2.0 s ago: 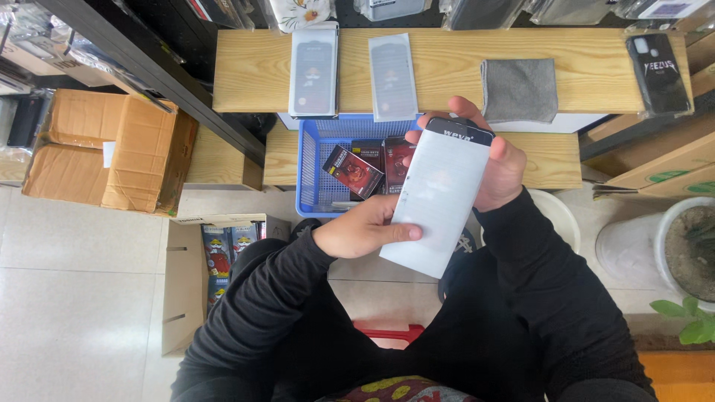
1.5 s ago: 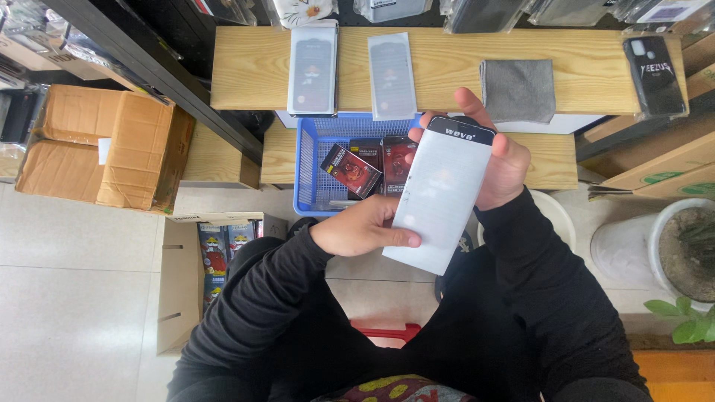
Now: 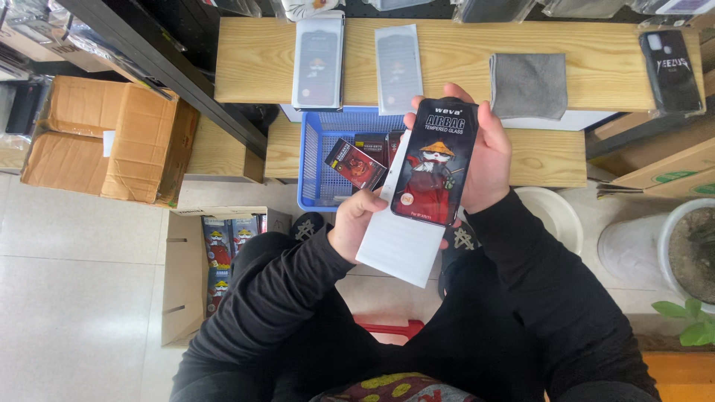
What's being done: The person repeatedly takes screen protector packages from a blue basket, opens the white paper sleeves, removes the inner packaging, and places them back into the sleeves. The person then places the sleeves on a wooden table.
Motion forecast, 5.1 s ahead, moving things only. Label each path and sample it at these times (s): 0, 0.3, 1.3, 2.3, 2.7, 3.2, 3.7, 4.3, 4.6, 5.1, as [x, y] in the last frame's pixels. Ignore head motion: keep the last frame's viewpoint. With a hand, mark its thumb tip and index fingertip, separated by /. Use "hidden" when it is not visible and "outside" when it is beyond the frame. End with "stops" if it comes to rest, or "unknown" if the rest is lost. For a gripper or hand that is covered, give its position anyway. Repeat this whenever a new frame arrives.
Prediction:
white translucent paper sleeve: [407, 223] [405, 223] [370, 192] [342, 174] [373, 193] [357, 178] [381, 199] [349, 178] [361, 190] [384, 208]
tempered glass screen protector with printed backing: [435, 163] [408, 186] [373, 182] [348, 164] [379, 188] [362, 172] [385, 194] [356, 167] [367, 184] [392, 204]
left hand: [392, 209]/[429, 192] [382, 163]/[439, 171] [334, 149]/[403, 149] [310, 127]/[369, 125] [346, 145]/[400, 149] [324, 132]/[380, 128] [353, 153]/[401, 154] [317, 132]/[379, 136] [340, 135]/[393, 140] [378, 167]/[415, 172]
right hand: [482, 105]/[449, 88] [448, 128]/[418, 111] [451, 132]/[447, 158] [360, 277]/[331, 232] [396, 216]/[365, 165] [366, 269]/[336, 221] [394, 217]/[367, 161] [355, 279]/[323, 234] [363, 245]/[338, 201] [403, 200]/[380, 143]

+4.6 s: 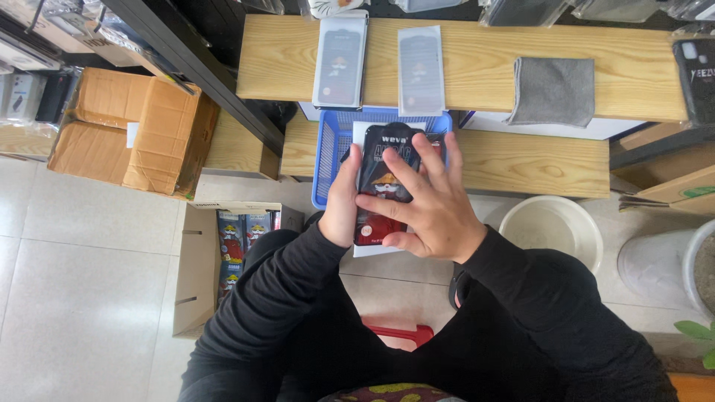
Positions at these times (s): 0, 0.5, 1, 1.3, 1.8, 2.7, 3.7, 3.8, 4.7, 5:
white translucent paper sleeve: [380, 191] [401, 210] [394, 199] [399, 203] [393, 195] [354, 158] [348, 155] [345, 153] [361, 167] [361, 172]
tempered glass screen protector with printed backing: [385, 185] [410, 207] [400, 193] [407, 199] [398, 189] [359, 152] [351, 144] [348, 142] [365, 150] [371, 157]
left hand: [362, 135]/[414, 142] [398, 169]/[435, 176] [380, 163]/[416, 155] [390, 159]/[422, 143] [371, 152]/[423, 148] [317, 123]/[384, 118] [300, 113]/[323, 81] [296, 112]/[320, 79] [319, 119]/[337, 98] [334, 124]/[345, 102]
right hand: [380, 247]/[356, 201] [422, 204]/[402, 144] [431, 182]/[428, 117] [407, 204]/[399, 143] [426, 183]/[425, 121] [411, 225]/[391, 164] [403, 244]/[382, 193] [408, 241]/[388, 189] [411, 254]/[389, 201] [410, 267]/[381, 218]

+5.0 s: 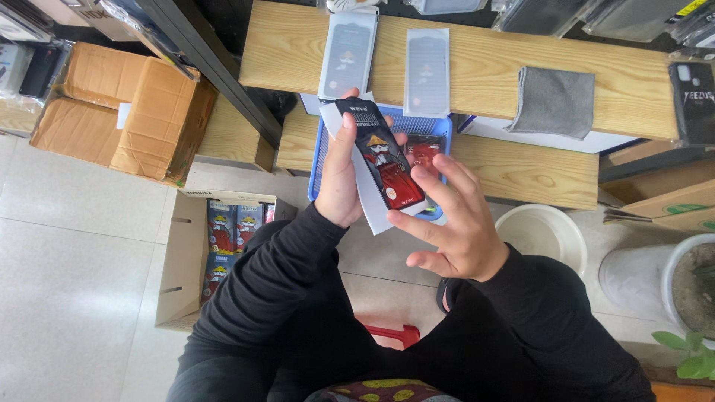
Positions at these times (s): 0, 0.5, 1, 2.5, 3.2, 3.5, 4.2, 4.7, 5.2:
white translucent paper sleeve: [369, 168] [402, 199] [428, 180] [399, 174] [403, 175] [403, 175] [402, 178] [409, 171] [416, 162]
tempered glass screen protector with printed backing: [380, 153] [423, 198] [437, 194] [499, 181] [497, 176] [495, 175] [493, 178] [491, 176] [522, 142]
left hand: [347, 117]/[356, 96] [416, 171]/[422, 121] [457, 211]/[433, 130] [394, 149]/[392, 165] [399, 151]/[397, 165] [399, 150]/[398, 163] [402, 151]/[399, 164] [408, 160]/[399, 167] [405, 170]/[403, 171]
right hand: [416, 266]/[388, 215] [437, 226]/[413, 178] [442, 187]/[441, 139] [565, 141]/[500, 110] [559, 131]/[499, 104] [559, 129]/[500, 103] [557, 136]/[500, 102] [547, 151]/[509, 106] [608, 127]/[584, 92]

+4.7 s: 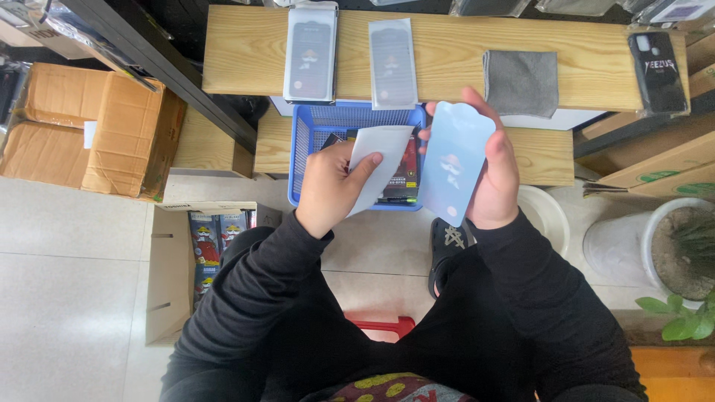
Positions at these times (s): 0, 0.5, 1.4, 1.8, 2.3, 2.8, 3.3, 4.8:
white translucent paper sleeve: [377, 165] [384, 155] [398, 166] [386, 188] [386, 190] [368, 167] [372, 169] [358, 127]
tempered glass screen protector with printed backing: [454, 163] [482, 126] [438, 140] [396, 168] hidden hidden hidden hidden
left hand: [374, 155]/[367, 162] [373, 164]/[371, 166] [389, 175]/[387, 169] [399, 168]/[398, 163] [398, 165]/[397, 162] [362, 129]/[364, 140] [364, 137]/[359, 140] [329, 104]/[337, 103]
right hand: [503, 133]/[465, 92] [558, 104]/[536, 72] [465, 129]/[482, 96] [421, 153]/[410, 128] [408, 164]/[405, 149] [364, 209]/[352, 195] [361, 188]/[356, 203] [374, 176]/[372, 195]

